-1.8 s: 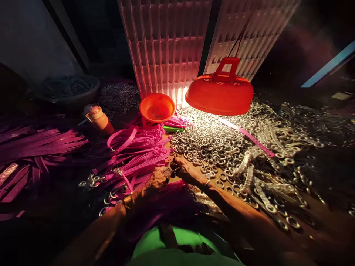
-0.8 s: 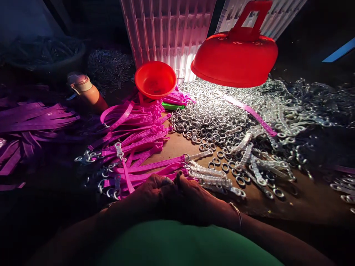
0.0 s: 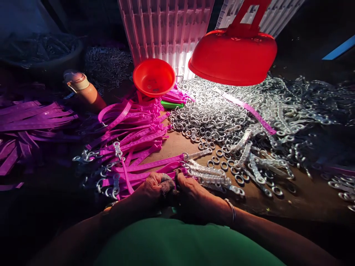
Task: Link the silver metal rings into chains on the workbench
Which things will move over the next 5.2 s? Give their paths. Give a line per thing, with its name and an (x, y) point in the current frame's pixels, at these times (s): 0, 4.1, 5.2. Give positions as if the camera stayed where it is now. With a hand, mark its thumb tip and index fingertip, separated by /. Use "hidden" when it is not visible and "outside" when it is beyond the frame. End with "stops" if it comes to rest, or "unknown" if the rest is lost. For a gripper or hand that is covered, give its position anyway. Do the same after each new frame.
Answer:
small metal pliers: (167, 185) (137, 161) hidden
left hand: (177, 184)/(173, 191) (144, 160)/(144, 158) unknown

